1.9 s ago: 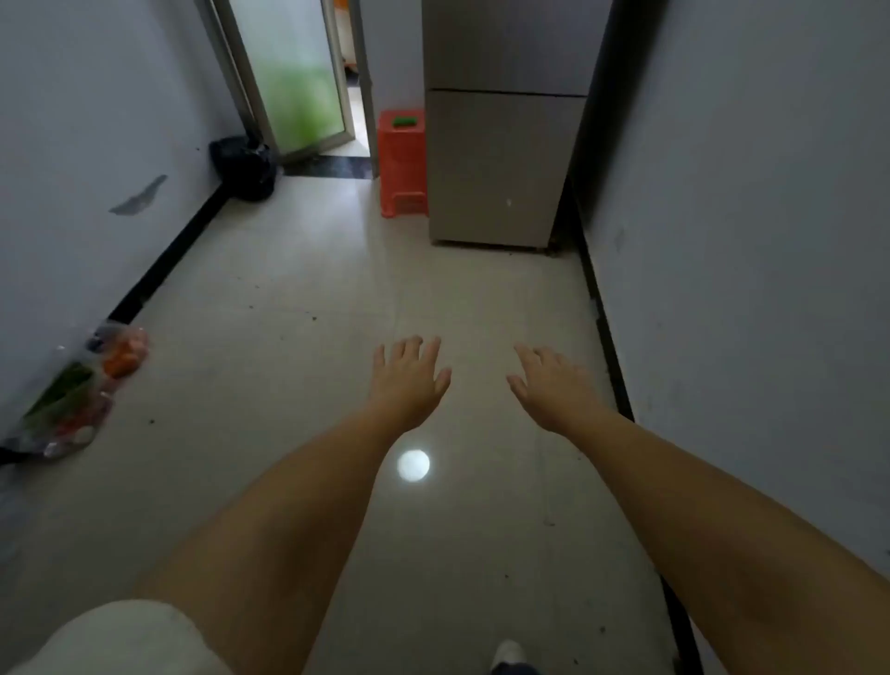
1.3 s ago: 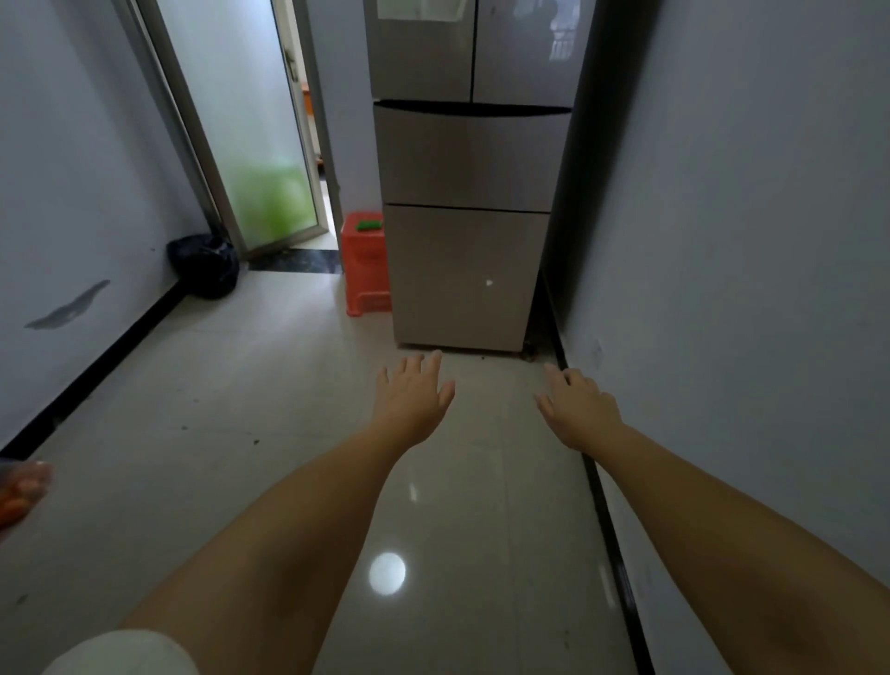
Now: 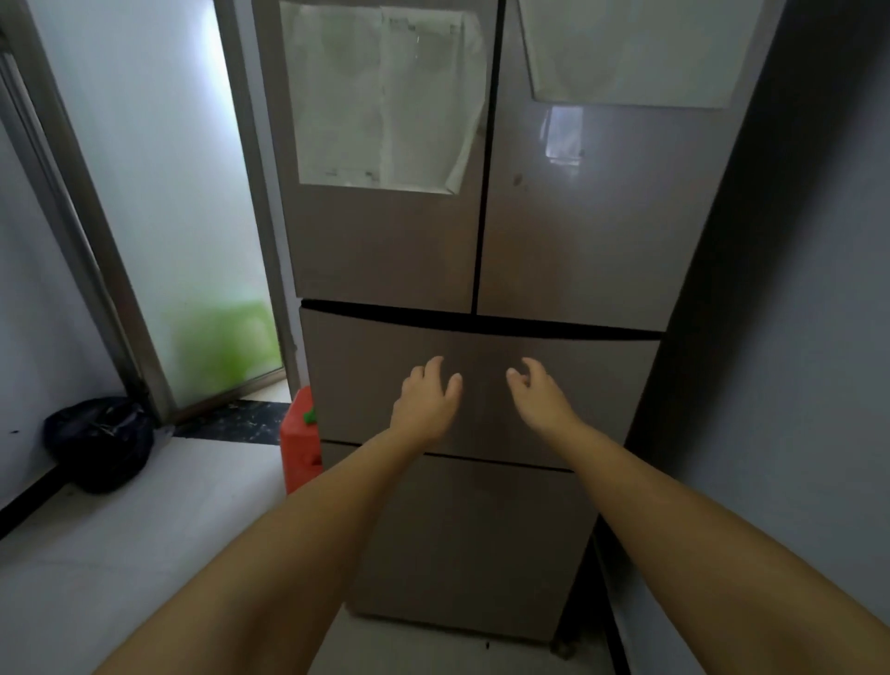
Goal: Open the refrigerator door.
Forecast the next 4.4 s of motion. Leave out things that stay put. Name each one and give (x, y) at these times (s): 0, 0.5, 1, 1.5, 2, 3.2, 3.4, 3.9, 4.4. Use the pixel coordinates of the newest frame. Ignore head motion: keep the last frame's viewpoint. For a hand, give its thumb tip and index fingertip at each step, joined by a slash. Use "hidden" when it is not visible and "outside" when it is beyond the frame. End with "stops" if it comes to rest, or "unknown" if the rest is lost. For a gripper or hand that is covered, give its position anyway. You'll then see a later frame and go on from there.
left upper refrigerator door: (382, 153) (377, 148) (373, 150) (366, 144) (447, 87) (447, 87) (447, 87) (283, 6) outside
right upper refrigerator door: (605, 164) (594, 161) (607, 163) (639, 174) (724, 154) (864, 80) (824, 94) stops
left hand: (458, 374)/(440, 355) (419, 277)/(433, 306) (412, 281)/(429, 308) (369, 311)/(390, 322) (521, 342)/(515, 336) (808, 289)/(803, 274) (594, 271)/(601, 256) (427, 278)/(451, 233) (266, 301)/(261, 238)
right hand: (508, 368)/(522, 355) (522, 285)/(509, 311) (529, 294)/(508, 311) (617, 340)/(589, 355) (715, 368)/(730, 361) (806, 337)/(867, 268) (624, 313)/(635, 262) (447, 289)/(467, 254) (326, 263)/(326, 224)

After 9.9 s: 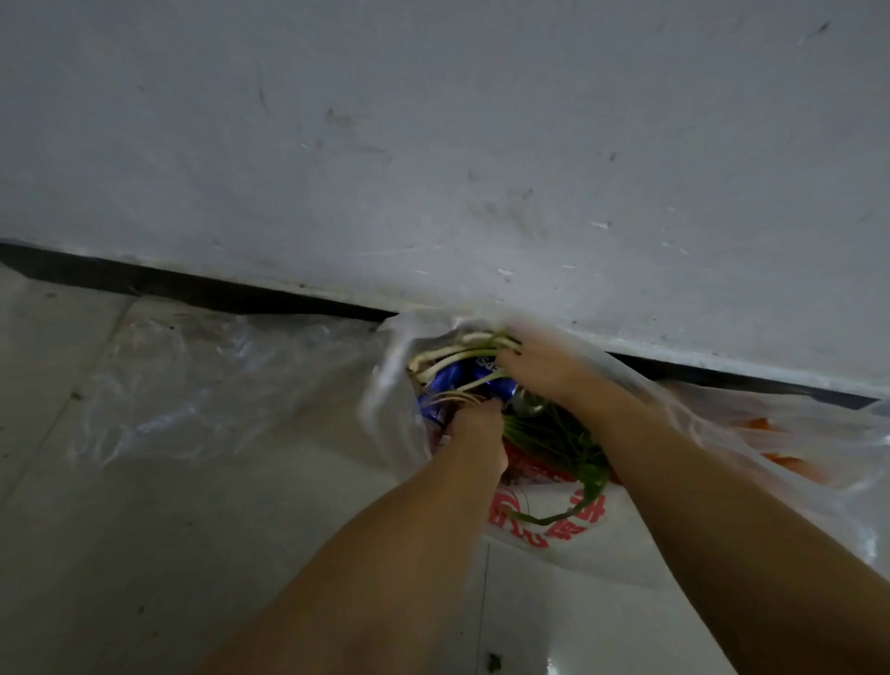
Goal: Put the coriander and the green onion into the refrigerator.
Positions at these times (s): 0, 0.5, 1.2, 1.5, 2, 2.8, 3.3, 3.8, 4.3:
small bunch of green onions: (494, 345) (654, 357) hidden hidden hidden hidden hidden hidden hidden
left hand: (504, 401)/(500, 406) (421, 358)/(445, 374) unknown
right hand: (500, 351)/(495, 353) (575, 318)/(568, 333) unknown

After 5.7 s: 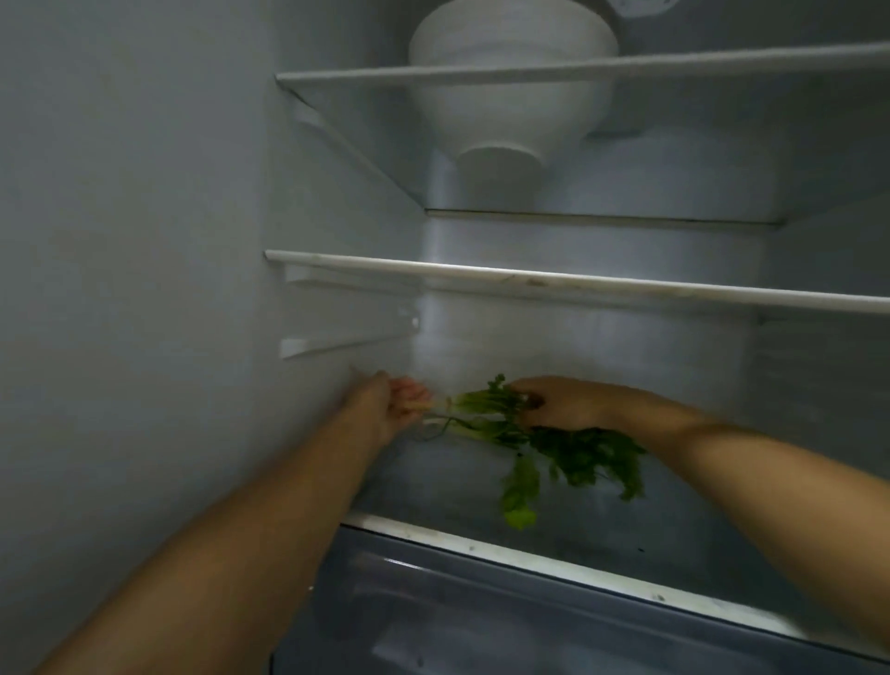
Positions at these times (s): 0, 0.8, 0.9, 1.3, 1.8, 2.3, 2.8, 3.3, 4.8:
bunch of leafy coriander: (535, 443) (536, 478) stops
left hand: (387, 377)/(408, 386) (389, 395)/(391, 409) (383, 414)/(386, 428) (327, 651)/(330, 624) unknown
right hand: (513, 419)/(499, 404) (473, 399)/(474, 373) (450, 405)/(464, 395) (385, 608)/(403, 565) unknown

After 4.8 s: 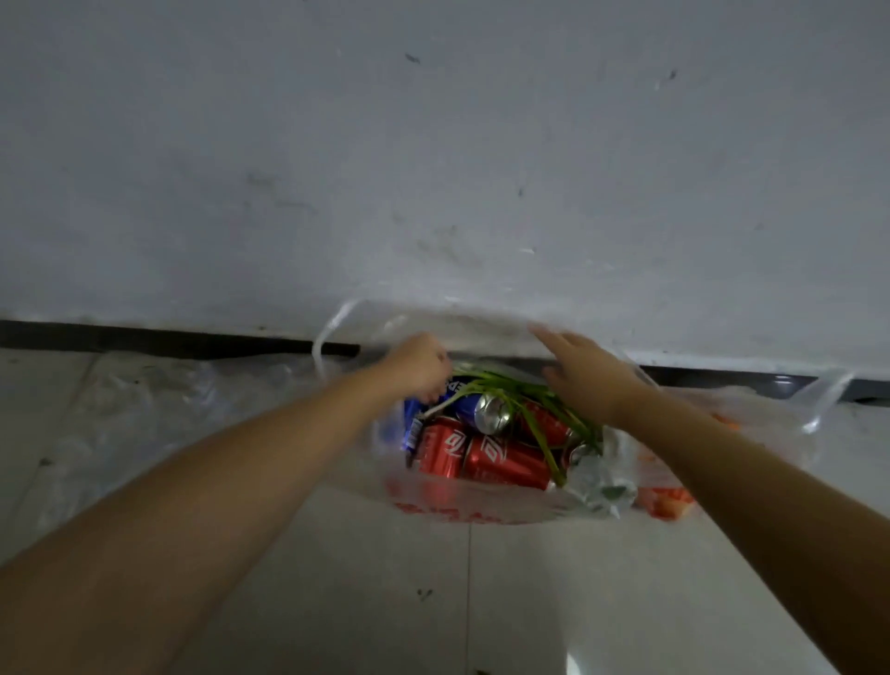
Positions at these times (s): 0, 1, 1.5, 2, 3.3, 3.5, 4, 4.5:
thick bunch of green onions with roots: (521, 391) (407, 382) (422, 408) outside hidden hidden hidden hidden
thin green onion: (466, 394) (384, 441) (363, 437) (279, 610) hidden hidden hidden hidden
left hand: (445, 366)/(449, 379) (383, 381)/(386, 375) (377, 363)/(381, 369) (413, 250)/(418, 289) unknown
right hand: (545, 364)/(529, 319) (441, 389)/(426, 377) (431, 391)/(437, 406) (801, 55)/outside unknown

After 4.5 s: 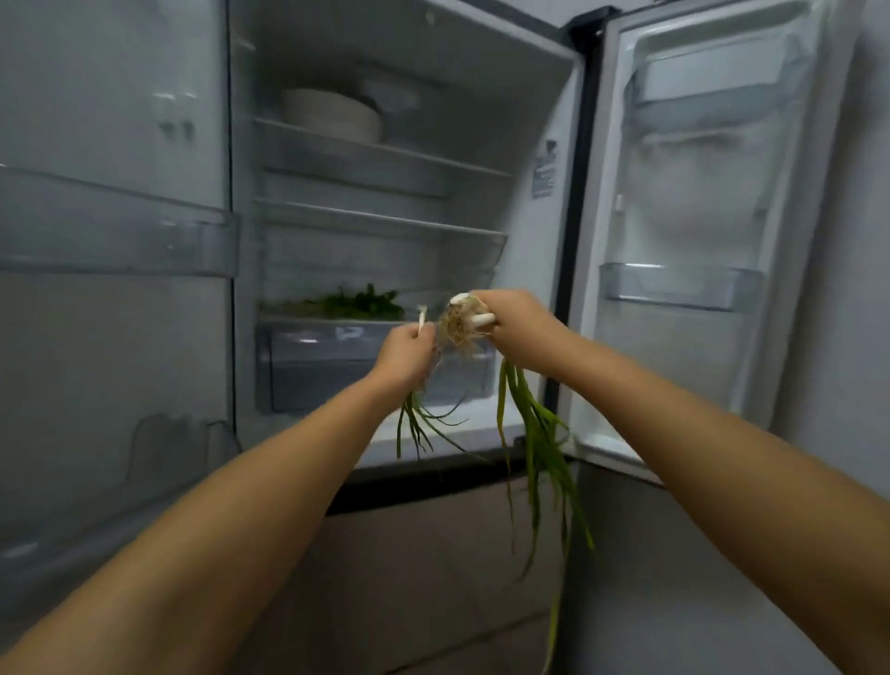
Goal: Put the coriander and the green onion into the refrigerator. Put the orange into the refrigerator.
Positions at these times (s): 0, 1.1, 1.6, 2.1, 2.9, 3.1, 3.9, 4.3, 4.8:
thick bunch of green onions with roots: (526, 404) (383, 282) (413, 301) (413, 301) (413, 301) (413, 301) (413, 301) (413, 301) hidden
thin green onion: (412, 404) (351, 323) (351, 316) (371, 254) (379, 296) (379, 296) hidden hidden hidden
left hand: (430, 326)/(438, 351) (338, 295)/(331, 317) (336, 291)/(334, 312) (336, 251)/(340, 258) (333, 293)/(326, 284) (354, 289)/(351, 285) (327, 388)/(317, 369) (285, 565)/(265, 531) unknown
right hand: (476, 323)/(470, 334) (316, 273)/(312, 274) (316, 277)/(314, 271) (361, 265)/(354, 269) (384, 283)/(377, 278) (407, 287)/(403, 288) (365, 358)/(356, 335) (311, 486)/(287, 460) unknown

